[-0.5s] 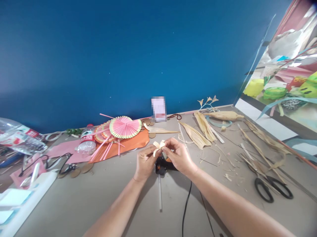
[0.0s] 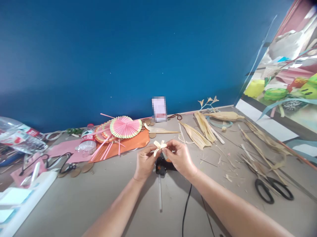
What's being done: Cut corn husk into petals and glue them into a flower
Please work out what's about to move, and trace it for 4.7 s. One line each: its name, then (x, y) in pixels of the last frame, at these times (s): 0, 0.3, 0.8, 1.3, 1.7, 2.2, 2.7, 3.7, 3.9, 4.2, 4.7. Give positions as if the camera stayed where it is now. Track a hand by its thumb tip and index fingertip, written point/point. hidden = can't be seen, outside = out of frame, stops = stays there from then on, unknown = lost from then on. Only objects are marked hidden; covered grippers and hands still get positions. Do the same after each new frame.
small corn husk flower: (160, 147) (160, 147) (160, 147) (160, 148) (159, 147) (146, 135) (147, 136) (153, 142) stops
black hot glue gun: (162, 165) (162, 165) (162, 165) (162, 165) (162, 165) (161, 164) (174, 150) (172, 153) stops
left hand: (162, 150)/(161, 151) (162, 150)/(162, 150) (162, 150)/(163, 151) (162, 151)/(163, 155) (162, 151)/(162, 152) (146, 138)/(147, 139) (147, 137)/(148, 139) (155, 145)/(156, 150) stops
right hand: (164, 149)/(164, 149) (164, 149)/(164, 150) (163, 148)/(165, 150) (163, 149)/(166, 151) (162, 149)/(165, 151) (167, 174)/(166, 159) (180, 158)/(176, 151) (169, 161)/(171, 160) (170, 162)/(172, 161) (170, 161)/(172, 161) (170, 162)/(175, 163)

